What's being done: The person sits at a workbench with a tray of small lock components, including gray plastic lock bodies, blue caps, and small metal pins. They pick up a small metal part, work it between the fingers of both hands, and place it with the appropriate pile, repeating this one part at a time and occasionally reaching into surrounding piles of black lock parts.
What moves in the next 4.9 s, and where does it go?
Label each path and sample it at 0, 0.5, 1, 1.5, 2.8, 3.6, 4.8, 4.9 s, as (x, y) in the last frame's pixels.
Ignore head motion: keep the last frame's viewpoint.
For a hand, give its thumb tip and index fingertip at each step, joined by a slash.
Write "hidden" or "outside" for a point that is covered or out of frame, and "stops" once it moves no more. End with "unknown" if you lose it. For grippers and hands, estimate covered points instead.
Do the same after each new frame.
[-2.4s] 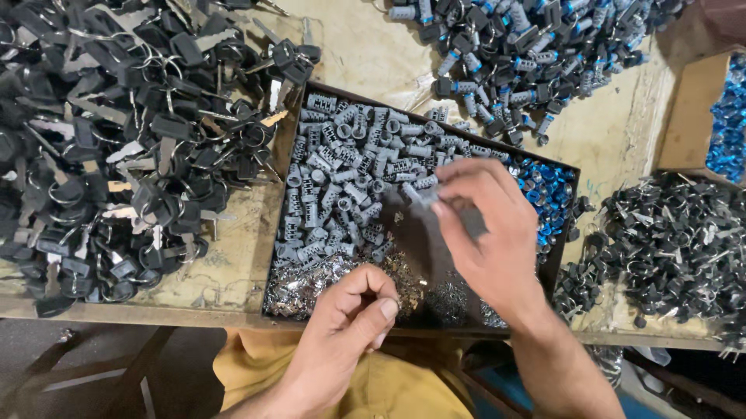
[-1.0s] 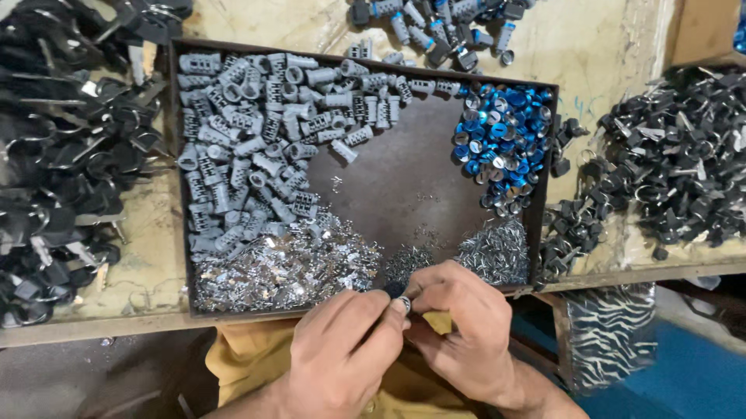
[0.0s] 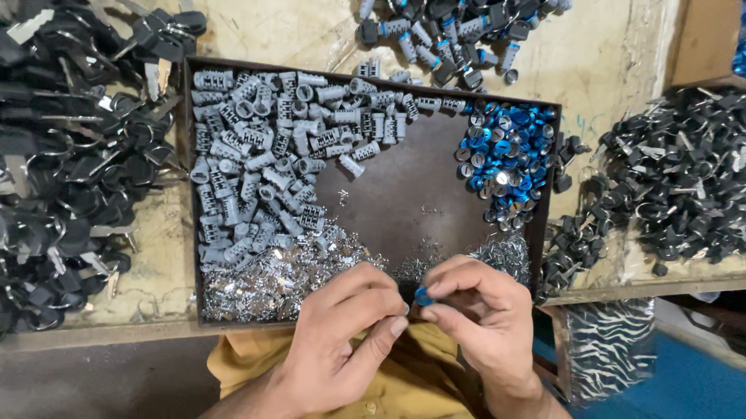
gray plastic lock body: (403, 310) (404, 324) (388, 318) (381, 304) hidden hidden hidden hidden
blue lock cap: (423, 297) (420, 306) (395, 314) (388, 304) (405, 312) hidden hidden hidden
left hand: (398, 321)/(398, 311) (406, 335)/(401, 326) (396, 322)/(380, 260) (385, 309)/(392, 292) (391, 322)/(408, 295) (334, 297)/(329, 288) (318, 277)/(311, 271) (323, 277)/(315, 273)
right hand: (430, 311)/(432, 288) (426, 322)/(423, 292) (399, 369)/(405, 312) (566, 244)/(585, 214) (422, 313)/(422, 292) (545, 246)/(581, 221) (636, 177)/(693, 148) (606, 164)/(645, 140)

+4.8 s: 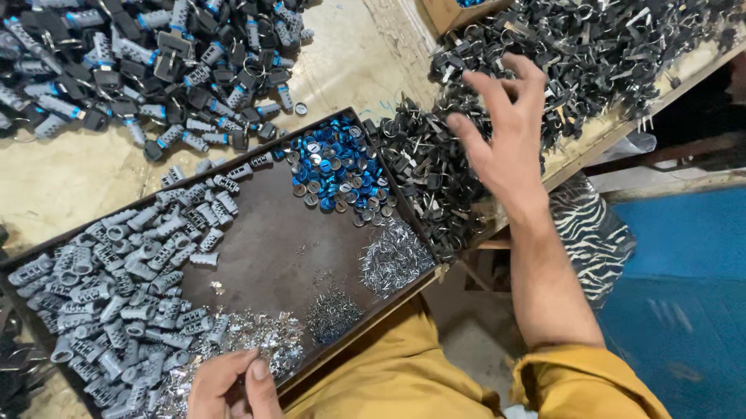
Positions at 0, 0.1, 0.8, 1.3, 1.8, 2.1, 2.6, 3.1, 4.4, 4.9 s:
bunch of black keys: hidden hidden (453, 55) (449, 89) (423, 96) (413, 91) hidden hidden hidden hidden
left hand: (255, 358)/(250, 356) (257, 356)/(253, 356) (259, 354)/(251, 351) (262, 352)/(254, 349) (266, 352)/(257, 347) (261, 352)/(253, 348) (268, 358)/(258, 356) (273, 351)/(262, 346) (232, 408)/(222, 403) (284, 382)/(260, 377)
right hand: (444, 119)/(463, 75) (428, 120)/(440, 86) (433, 67)/(448, 27) (440, 102)/(428, 77) (435, 144)/(425, 104) (409, 90)/(405, 64) (497, 135)/(512, 107) (431, 177)/(439, 135) (243, 284)/(210, 280) (286, 370)/(269, 357)

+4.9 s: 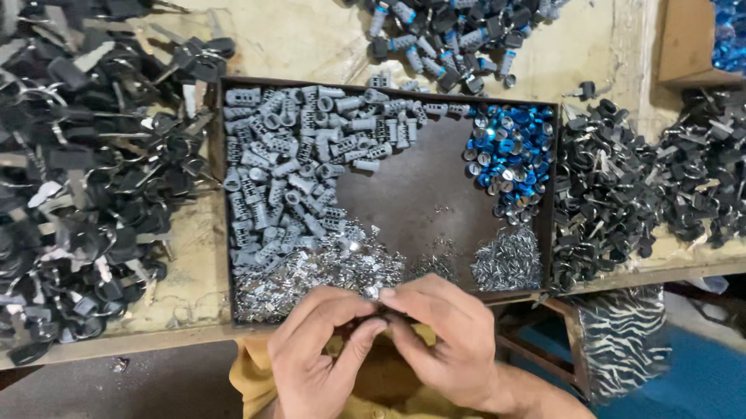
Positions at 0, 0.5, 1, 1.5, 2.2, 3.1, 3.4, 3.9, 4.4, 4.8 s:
small metal pin: hidden hidden hidden hidden hidden hidden hidden (506, 258) (493, 290) (454, 312)
left hand: (381, 321)/(366, 305) (410, 338)/(404, 333) (393, 316)/(386, 317) (404, 311)/(394, 311) (424, 301)/(416, 304) (401, 308)/(399, 308) (422, 322)/(418, 323) (440, 316)/(433, 320) (444, 308)/(440, 315) (438, 306)/(442, 313)
right hand: (389, 312)/(392, 294) (418, 332)/(431, 326) (443, 241)/(439, 226) (435, 245)/(440, 234) (444, 304)/(442, 300) (524, 274)/(528, 265) (524, 269)/(529, 265) (514, 264)/(516, 260) (505, 291)/(509, 286) (459, 317)/(471, 308)

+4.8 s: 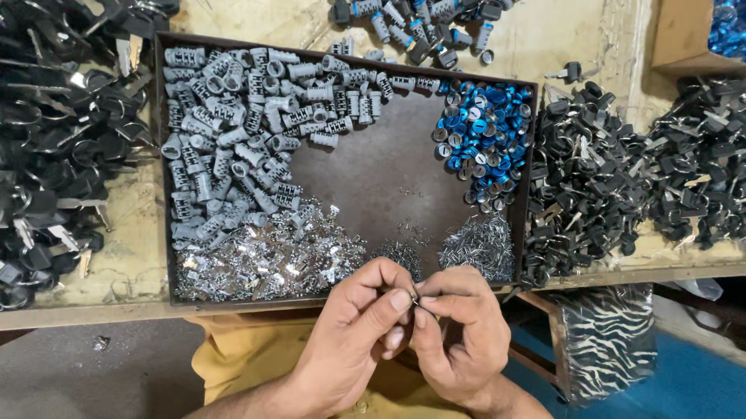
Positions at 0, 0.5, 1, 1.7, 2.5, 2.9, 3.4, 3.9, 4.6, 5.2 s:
gray plastic lock body: hidden hidden hidden (372, 288) (381, 306) (380, 310) hidden hidden hidden (373, 297)
blue lock cap: hidden hidden hidden hidden hidden hidden hidden hidden (444, 220) (381, 294)
left hand: (401, 294)/(405, 301) (402, 299)/(399, 300) (332, 273)/(331, 276) (352, 294)/(347, 299) (367, 313)/(350, 305) (375, 312)/(355, 309) (376, 326)/(382, 300) (350, 307)/(348, 298) (370, 303)/(366, 296) (381, 300)/(366, 259)
right hand: (421, 306)/(434, 297) (412, 304)/(428, 297) (377, 229)/(377, 206) (374, 289)/(367, 271) (386, 306)/(388, 290) (387, 304)/(387, 293) (374, 305)/(400, 289) (453, 165)/(460, 151) (454, 224)/(450, 210) (392, 339)/(389, 292)

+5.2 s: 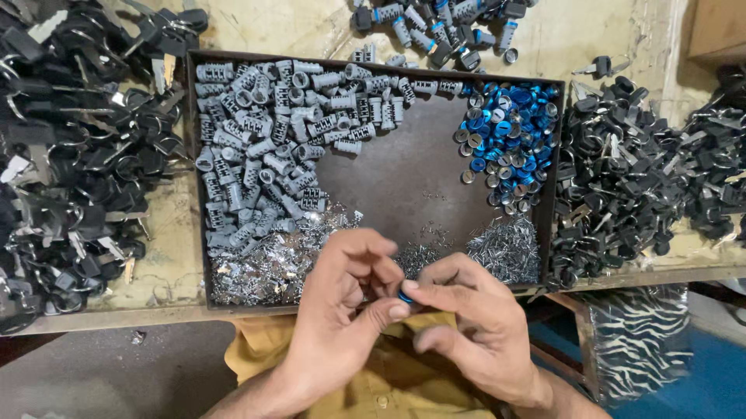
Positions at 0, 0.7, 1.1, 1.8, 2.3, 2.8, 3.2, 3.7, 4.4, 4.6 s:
gray plastic lock body: (397, 300) (404, 297) (402, 291) (392, 286) (390, 291) (387, 297) (358, 286) (396, 315) (395, 300) (417, 167)
blue lock cap: (406, 297) (412, 299) (409, 291) (402, 287) (419, 293) (401, 296) (374, 286) (410, 325) hidden hidden
black-headed keys on ring: hidden (640, 170) (637, 222) (525, 257) (432, 313) (422, 287) (411, 285) (454, 296) (416, 293) (422, 258)
left hand: (406, 303)/(391, 263) (407, 305)/(410, 288) (401, 294)/(409, 283) (398, 295)/(403, 278) (390, 314)/(408, 293) (394, 300)/(396, 279) (374, 293)/(372, 279) (395, 316)/(407, 317) (396, 328)/(387, 283) (358, 298)/(334, 265)
right hand: (417, 341)/(414, 295) (629, 168)/(656, 144) (631, 230)/(655, 222) (518, 264)/(531, 242) (432, 312)/(449, 295) (418, 289)/(397, 261) (430, 288)/(407, 266) (387, 350)/(412, 302) (402, 300)/(391, 244) (427, 181)/(419, 151)

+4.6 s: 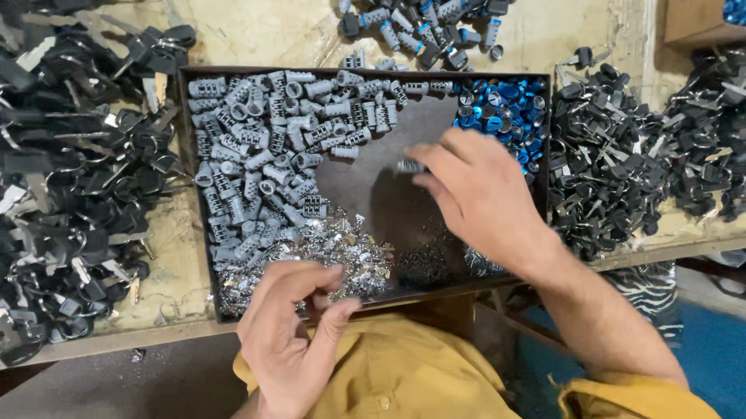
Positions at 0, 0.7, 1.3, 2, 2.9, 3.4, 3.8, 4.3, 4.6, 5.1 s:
gray plastic lock body: (409, 166) (407, 140) stops
black-headed keys on ring: (421, 256) (436, 112) stops
small metal pin: hidden hidden hidden hidden hidden hidden (515, 253) (423, 294) (421, 293) hidden
left hand: (362, 300)/(335, 270) (353, 298)/(344, 288) (382, 313)/(381, 308) (380, 305)/(375, 304) (403, 304)/(393, 303) (390, 302)/(388, 301) (406, 308)/(403, 310) (412, 295)/(411, 299) (411, 296)/(409, 298) (399, 282)/(392, 290)
right hand: (420, 180)/(410, 151) (395, 246)/(389, 238) (391, 319)/(401, 309) (418, 213)/(424, 207) (421, 304)/(420, 296) (510, 256)/(511, 247) (527, 254)/(525, 251) (426, 303)/(438, 293) (422, 303)/(432, 294) (410, 271)/(419, 254)

